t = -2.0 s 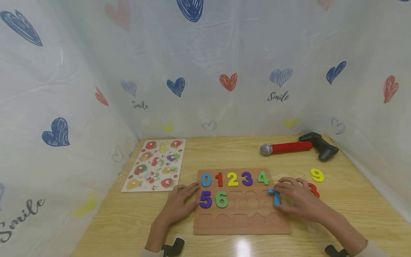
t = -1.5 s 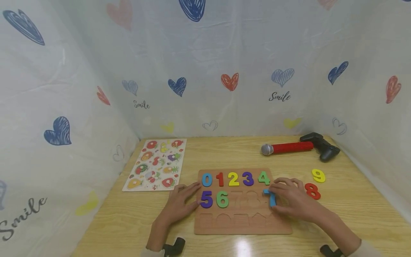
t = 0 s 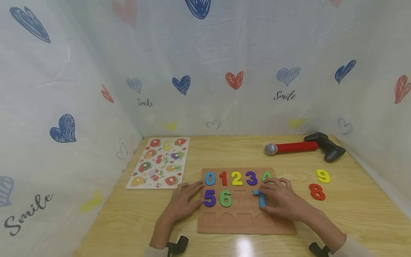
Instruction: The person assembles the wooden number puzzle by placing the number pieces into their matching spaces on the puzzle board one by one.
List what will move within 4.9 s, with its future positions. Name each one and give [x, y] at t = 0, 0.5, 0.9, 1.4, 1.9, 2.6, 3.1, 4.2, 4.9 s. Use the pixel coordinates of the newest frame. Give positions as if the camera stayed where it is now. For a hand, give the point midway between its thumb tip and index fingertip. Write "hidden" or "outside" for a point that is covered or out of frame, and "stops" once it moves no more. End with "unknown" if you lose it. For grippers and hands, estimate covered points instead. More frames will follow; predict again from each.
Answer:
blue number 7 piece: [261, 198] [255, 198] [250, 197] [245, 198] [240, 197] stops
right hand: [258, 203] [253, 202] [248, 202] [243, 202] [238, 201] [249, 199] [271, 198] [298, 194] [311, 194]

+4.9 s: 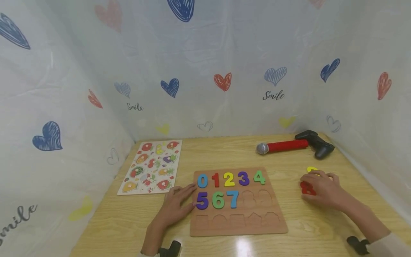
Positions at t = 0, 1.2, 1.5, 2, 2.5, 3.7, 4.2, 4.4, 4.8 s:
red number 8 piece: [308, 188] [302, 189] [298, 189] [291, 191] [285, 192] [270, 195] [266, 196] [264, 196] [259, 197]
right hand: [301, 192] [299, 194] [295, 194] [289, 196] [283, 197] [267, 199] [263, 199] [261, 200] [256, 201]

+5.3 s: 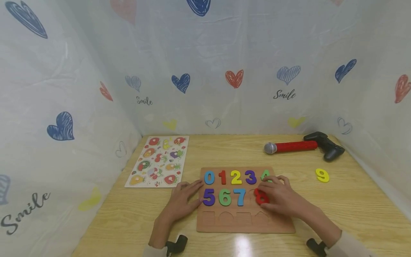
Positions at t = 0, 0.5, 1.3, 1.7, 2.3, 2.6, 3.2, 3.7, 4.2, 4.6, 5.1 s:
right hand: [258, 200] [254, 201] [268, 194] [281, 191] [299, 186] [304, 184] [314, 179] [320, 177] [321, 176] [319, 179] [314, 186]

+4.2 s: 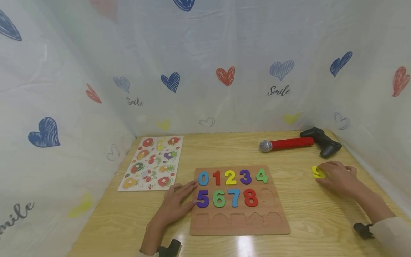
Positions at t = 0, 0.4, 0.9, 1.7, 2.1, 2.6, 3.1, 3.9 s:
yellow number 9 piece: [319, 171] [316, 174] [311, 181] [297, 187] [291, 189] [284, 192] [276, 195] [268, 197]
right hand: [317, 175] [315, 178] [310, 185] [295, 191] [290, 193] [283, 197] [275, 199] [267, 201]

